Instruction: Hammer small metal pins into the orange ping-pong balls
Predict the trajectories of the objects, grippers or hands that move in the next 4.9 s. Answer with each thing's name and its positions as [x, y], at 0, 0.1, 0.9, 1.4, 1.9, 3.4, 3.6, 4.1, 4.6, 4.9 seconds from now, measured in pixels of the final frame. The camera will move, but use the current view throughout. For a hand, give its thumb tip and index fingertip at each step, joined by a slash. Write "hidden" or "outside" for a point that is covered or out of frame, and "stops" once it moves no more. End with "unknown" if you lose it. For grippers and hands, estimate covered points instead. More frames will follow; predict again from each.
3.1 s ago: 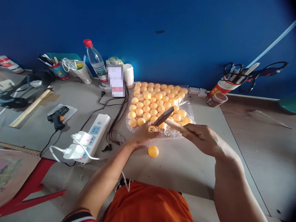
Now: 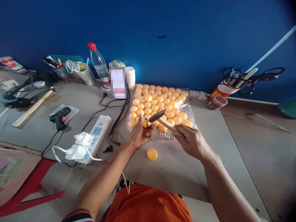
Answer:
wooden-handled hammer: [171, 128] [173, 126] [172, 127] [170, 130] [171, 128] [199, 121] [198, 121] [204, 130] stops
orange ping-pong ball with metal pins: [146, 123] [147, 123] [147, 123] [147, 124] [151, 127] [154, 124] [154, 124] [150, 124] stops
left hand: [142, 112]/[152, 123] [141, 112]/[152, 123] [142, 111]/[151, 123] [143, 111]/[150, 126] [144, 113]/[152, 127] [158, 126]/[158, 119] [155, 123]/[156, 119] [150, 117]/[154, 120] [155, 122]/[155, 119] [153, 118]/[155, 119]
right hand: [175, 132]/[178, 137] [174, 132]/[177, 137] [175, 132]/[178, 137] [176, 133]/[178, 137] [176, 132]/[181, 138] [198, 123]/[200, 121] [202, 120]/[204, 115] [172, 148]/[169, 153] [175, 141]/[167, 137] [171, 138]/[166, 140]

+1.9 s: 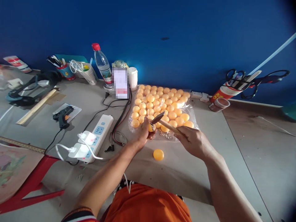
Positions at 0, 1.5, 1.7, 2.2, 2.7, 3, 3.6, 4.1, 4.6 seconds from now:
wooden-handled hammer: [172, 128] [200, 121] [199, 122] [205, 130] stops
orange ping-pong ball with metal pins: [152, 127] [155, 124] [155, 124] [151, 124] [153, 124] [153, 123] [160, 132] stops
left hand: [145, 113]/[153, 127] [159, 125]/[159, 119] [157, 123]/[158, 119] [151, 117]/[155, 120] [157, 121]/[156, 119] [154, 118]/[156, 119] [166, 139]/[166, 130] [162, 139]/[167, 131] [158, 139]/[166, 132]
right hand: [177, 132]/[182, 138] [199, 124]/[200, 121] [203, 121]/[205, 116] [173, 148]/[170, 153] [175, 141]/[168, 137] [172, 139]/[167, 140] [174, 136]/[169, 137] [168, 134]/[166, 136] [170, 134]/[167, 135]

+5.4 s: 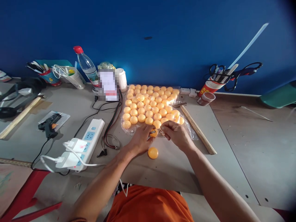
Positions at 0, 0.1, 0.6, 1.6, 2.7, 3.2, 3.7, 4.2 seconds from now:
right hand: [162, 127]/[162, 130] [162, 127]/[162, 130] [159, 132]/[160, 131] [156, 134]/[159, 134] [157, 135]/[159, 135] stops

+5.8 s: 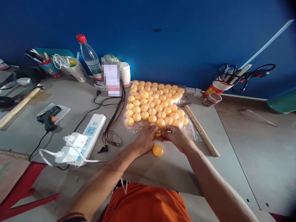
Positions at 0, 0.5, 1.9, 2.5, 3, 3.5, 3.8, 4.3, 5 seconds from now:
wooden-handled hammer: [198, 126] [198, 126] [197, 123] [204, 117] [177, 128] [179, 125] [180, 124] [199, 117] [198, 125]
orange ping-pong ball with metal pins: [158, 132] [158, 133] [158, 130] [157, 129] [153, 126] [152, 127] [152, 127] [156, 128] [157, 130]
left hand: [157, 136]/[161, 132] [157, 135]/[161, 131] [154, 135]/[162, 127] [156, 134]/[159, 126] [155, 130]/[153, 124] [154, 131]/[154, 124] [155, 131]/[154, 124] [156, 132]/[161, 127] [157, 134]/[161, 129]
right hand: [160, 134]/[163, 134] [156, 133]/[164, 134] [192, 121]/[195, 118] [201, 114]/[195, 115] [178, 133]/[184, 137] [179, 133]/[185, 136] [182, 130]/[186, 134] [194, 116]/[195, 116] [186, 119]/[182, 118]

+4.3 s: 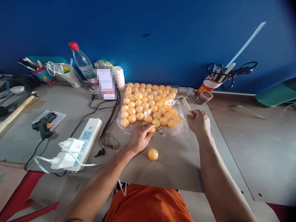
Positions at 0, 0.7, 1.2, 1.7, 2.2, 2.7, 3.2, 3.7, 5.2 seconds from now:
wooden-handled hammer: [191, 115] [190, 124] stops
right hand: [188, 115]/[189, 114] [179, 118]/[176, 118] [168, 132]/[165, 134] [164, 132]/[163, 134] [164, 131]/[163, 133] [164, 131]/[162, 132] [163, 130]/[162, 132] [160, 128]/[162, 130] [154, 132]/[156, 132]

